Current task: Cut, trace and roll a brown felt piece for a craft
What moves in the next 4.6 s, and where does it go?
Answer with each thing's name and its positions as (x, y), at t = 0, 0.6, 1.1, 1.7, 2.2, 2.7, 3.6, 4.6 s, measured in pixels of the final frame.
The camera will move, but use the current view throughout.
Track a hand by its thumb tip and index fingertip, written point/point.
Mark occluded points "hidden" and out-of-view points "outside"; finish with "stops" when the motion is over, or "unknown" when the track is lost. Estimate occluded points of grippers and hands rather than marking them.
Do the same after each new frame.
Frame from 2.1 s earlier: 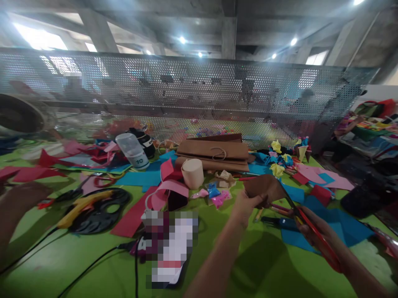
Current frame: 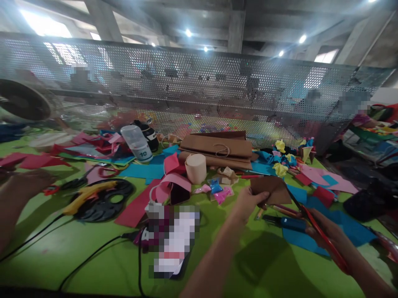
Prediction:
brown felt piece: (271, 190) (273, 194) (273, 196) (273, 198) (274, 199) (274, 202) (275, 206) (277, 213)
red-handled scissors: (315, 227) (320, 231) (323, 233) (323, 234) (324, 234) (324, 234) (327, 237) hidden
left hand: (274, 193)/(269, 193) (275, 200)/(269, 197) (275, 201)/(269, 201) (276, 200)/(269, 201) (275, 202)/(270, 201) (277, 205)/(270, 205) (275, 210)/(269, 209) (275, 218)/(275, 216)
right hand: (301, 226)/(298, 211) (307, 230)/(302, 214) (309, 230)/(304, 219) (308, 232)/(304, 218) (310, 235)/(306, 220) (308, 232)/(305, 221) (313, 235)/(310, 225) unknown

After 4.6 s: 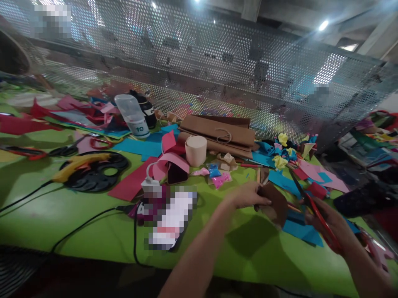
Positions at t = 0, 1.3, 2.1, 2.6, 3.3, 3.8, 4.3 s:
brown felt piece: (274, 203) (277, 182) (274, 182) (260, 170) (270, 175) (278, 189) (276, 186)
red-handled scissors: hidden (309, 192) (299, 191) (296, 190) (300, 197) (310, 195) (307, 197)
left hand: (272, 207)/(271, 205) (286, 191)/(278, 185) (283, 187)/(277, 188) (265, 171)/(262, 175) (270, 177)/(270, 176) (273, 182)/(269, 166) (281, 188)/(272, 187)

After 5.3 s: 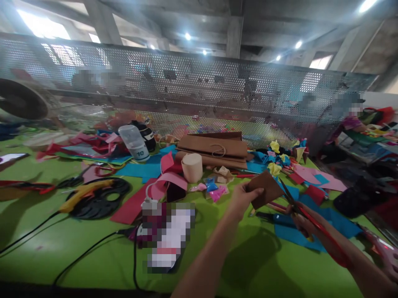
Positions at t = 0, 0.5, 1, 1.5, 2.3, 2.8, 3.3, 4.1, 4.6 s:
brown felt piece: (264, 190) (265, 191) (265, 190) (265, 190) (264, 190) (265, 191) (264, 191) (269, 195) (270, 195)
left hand: (268, 191)/(261, 187) (268, 191)/(263, 188) (268, 191)/(263, 189) (268, 191)/(263, 190) (267, 191)/(263, 189) (268, 193)/(263, 191) (268, 192)/(263, 191) (272, 196)/(267, 194) (271, 197)/(267, 194)

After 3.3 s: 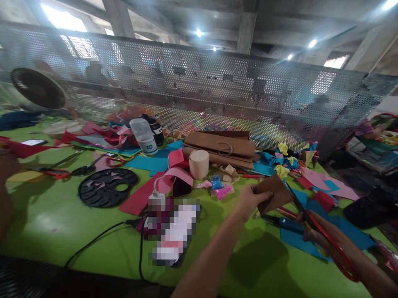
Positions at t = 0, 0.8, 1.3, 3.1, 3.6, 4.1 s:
brown felt piece: (273, 194) (278, 198) (279, 198) (278, 212) (279, 212) (276, 209)
red-handled scissors: (316, 229) (319, 231) hidden (312, 230) (312, 229) (315, 221)
left hand: (277, 195)/(272, 193) (281, 200)/(275, 196) (281, 200)/(275, 197) (283, 198)/(277, 203) (282, 199)/(277, 203) (279, 196)/(276, 198)
right hand: (304, 225)/(297, 218) (303, 222)/(296, 208) unknown

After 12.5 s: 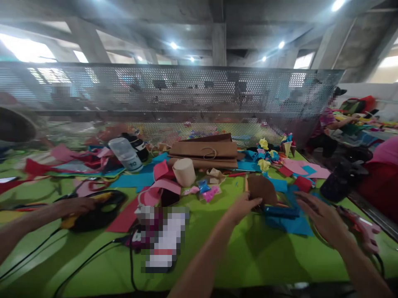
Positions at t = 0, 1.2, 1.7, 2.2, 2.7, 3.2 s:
brown felt piece: (262, 190) (260, 200) (247, 185) (240, 190) (238, 185) (240, 185)
left hand: (266, 200)/(263, 200) (257, 194)/(255, 195) (236, 179)/(235, 183) (231, 186)/(231, 188) (227, 184)/(227, 186) (227, 183)/(228, 186)

